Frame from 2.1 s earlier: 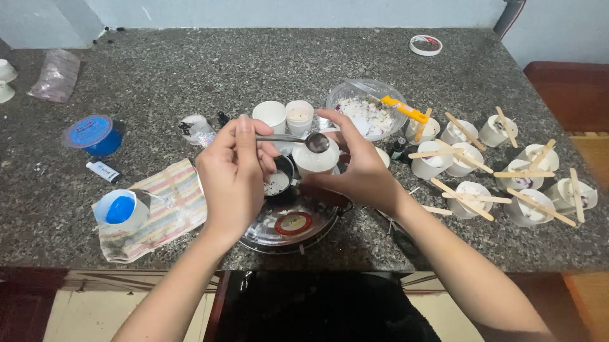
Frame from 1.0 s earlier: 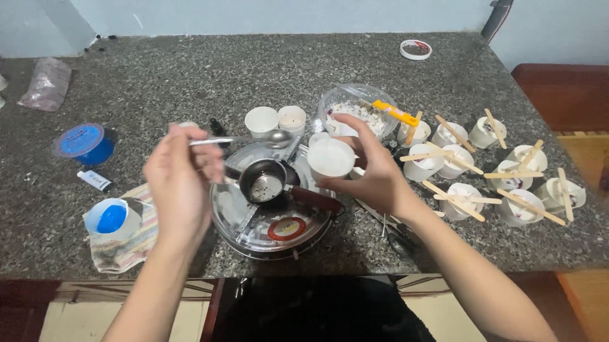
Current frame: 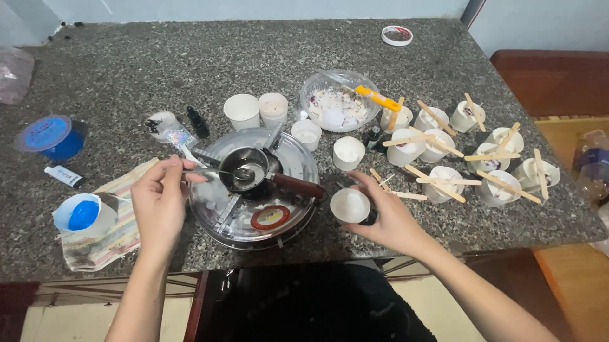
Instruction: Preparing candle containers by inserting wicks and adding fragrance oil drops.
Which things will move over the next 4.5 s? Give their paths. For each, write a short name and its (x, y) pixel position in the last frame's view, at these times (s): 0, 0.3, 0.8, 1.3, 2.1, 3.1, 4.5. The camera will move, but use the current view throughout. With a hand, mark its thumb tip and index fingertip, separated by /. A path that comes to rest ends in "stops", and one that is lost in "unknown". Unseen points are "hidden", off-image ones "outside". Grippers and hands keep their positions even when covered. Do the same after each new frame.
small clear bag of glitter: (177, 136) (177, 136) (177, 136) (177, 136) hidden (314, 132) (382, 187)
left hand: (175, 159)/(194, 168) (181, 164)/(196, 168) (173, 168)/(165, 163) (134, 129)/(122, 101) (207, 133)/(207, 106) (309, 107)/(303, 115) (323, 155)/(325, 161)
right hand: (343, 227)/(349, 171) (343, 235)/(352, 167) (381, 162)/(379, 156) (403, 155)/(376, 139) (380, 157)/(376, 146) (375, 167)/(380, 128) (371, 199)/(366, 180)

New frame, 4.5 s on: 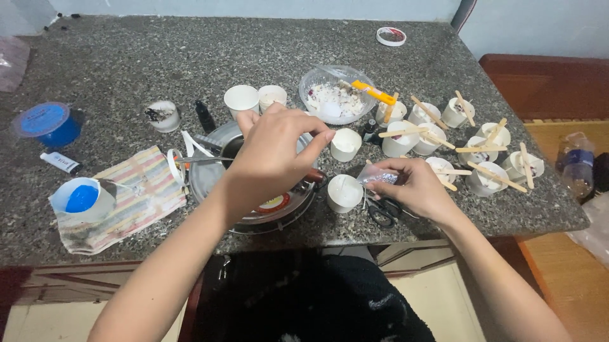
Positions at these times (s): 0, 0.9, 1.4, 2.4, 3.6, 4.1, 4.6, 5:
small clear bag of glitter: (379, 176) (377, 177) (376, 176) (368, 159) (178, 118) (181, 120) stops
left hand: (326, 137)/(327, 145) (330, 139)/(330, 152) (332, 141)/(332, 150) (365, 133)/(363, 144) (171, 103)/(169, 102) (170, 65)/(181, 80) (428, 241)/(437, 173) (408, 217)/(437, 192)
right hand: (369, 187)/(364, 169) (364, 187)/(360, 171) (364, 189)/(361, 169) (392, 134)/(366, 138) (391, 154)/(405, 128) (382, 156)/(385, 150) (528, 175)/(436, 115) (574, 278)/(532, 180)

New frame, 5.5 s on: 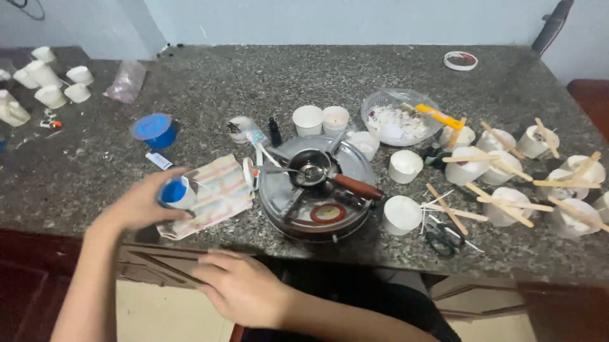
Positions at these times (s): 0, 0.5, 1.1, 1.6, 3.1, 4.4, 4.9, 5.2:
paper cup with blue wax: (176, 193) (213, 133) (208, 135) stops
striped cloth: (211, 195) (211, 195) (202, 188) (196, 200) (204, 186) stops
left hand: (186, 211)/(189, 167) (223, 145)/(215, 116) (217, 171)/(209, 166) (194, 174)/(200, 176) (187, 140)/(181, 145) (287, 126)/(293, 120) (315, 142)/(321, 140) (326, 145)/(336, 149)
right hand: (202, 284)/(197, 271) (176, 249)/(175, 245) (201, 217)/(193, 189) (201, 173)/(205, 172) (235, 286)/(233, 270) (398, 234)/(412, 170) (392, 233)/(411, 171) (392, 235)/(412, 172)

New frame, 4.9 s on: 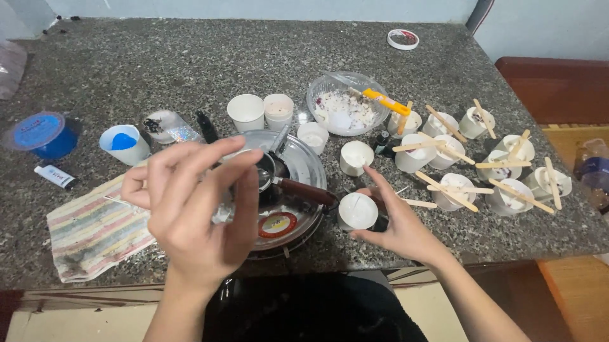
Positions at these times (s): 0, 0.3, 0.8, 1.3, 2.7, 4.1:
left hand: (248, 160)/(257, 158) (262, 164)/(276, 168) (259, 172)/(276, 173) (303, 173)/(298, 184) (288, 173)/(294, 179) (282, 169)/(285, 177)
right hand: (351, 237)/(365, 167) (351, 238)/(367, 168) (348, 235)/(362, 182) (378, 230)/(387, 161) (375, 194)/(369, 189) (357, 199)/(351, 194)

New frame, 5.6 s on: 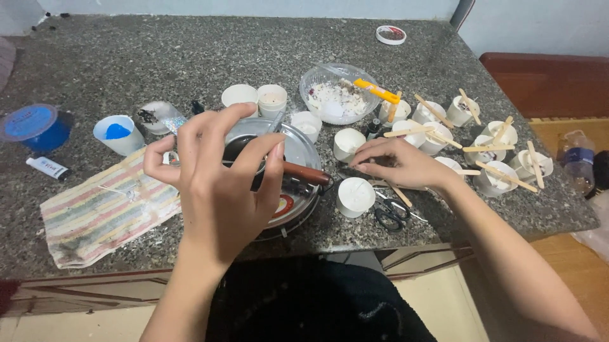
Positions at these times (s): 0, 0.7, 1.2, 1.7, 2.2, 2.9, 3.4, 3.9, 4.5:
left hand: (270, 143)/(276, 148) (268, 139)/(271, 145) (266, 140)/(268, 143) (265, 139)/(266, 142) (260, 139)/(265, 144) (262, 139)/(265, 142) (261, 139)/(267, 143) stops
right hand: (360, 169)/(349, 169) (351, 185)/(337, 179) (350, 185)/(342, 180) (356, 184)/(343, 179) (358, 184)/(345, 177) (356, 186)/(349, 182) (357, 185)/(356, 181) (352, 188)/(342, 185) (360, 185)/(356, 184)

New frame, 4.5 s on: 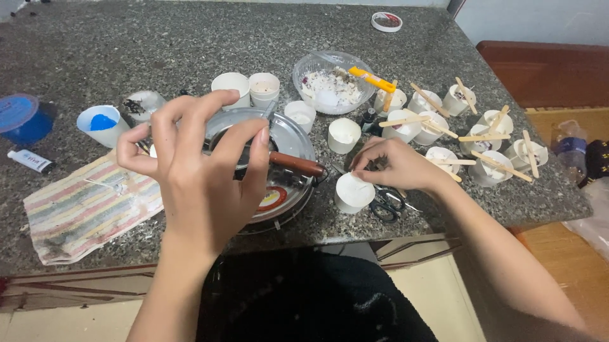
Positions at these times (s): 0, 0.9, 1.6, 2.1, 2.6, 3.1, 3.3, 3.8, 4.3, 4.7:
left hand: (255, 127)/(260, 133) (377, 217)/(356, 163) (368, 202)/(339, 175) stops

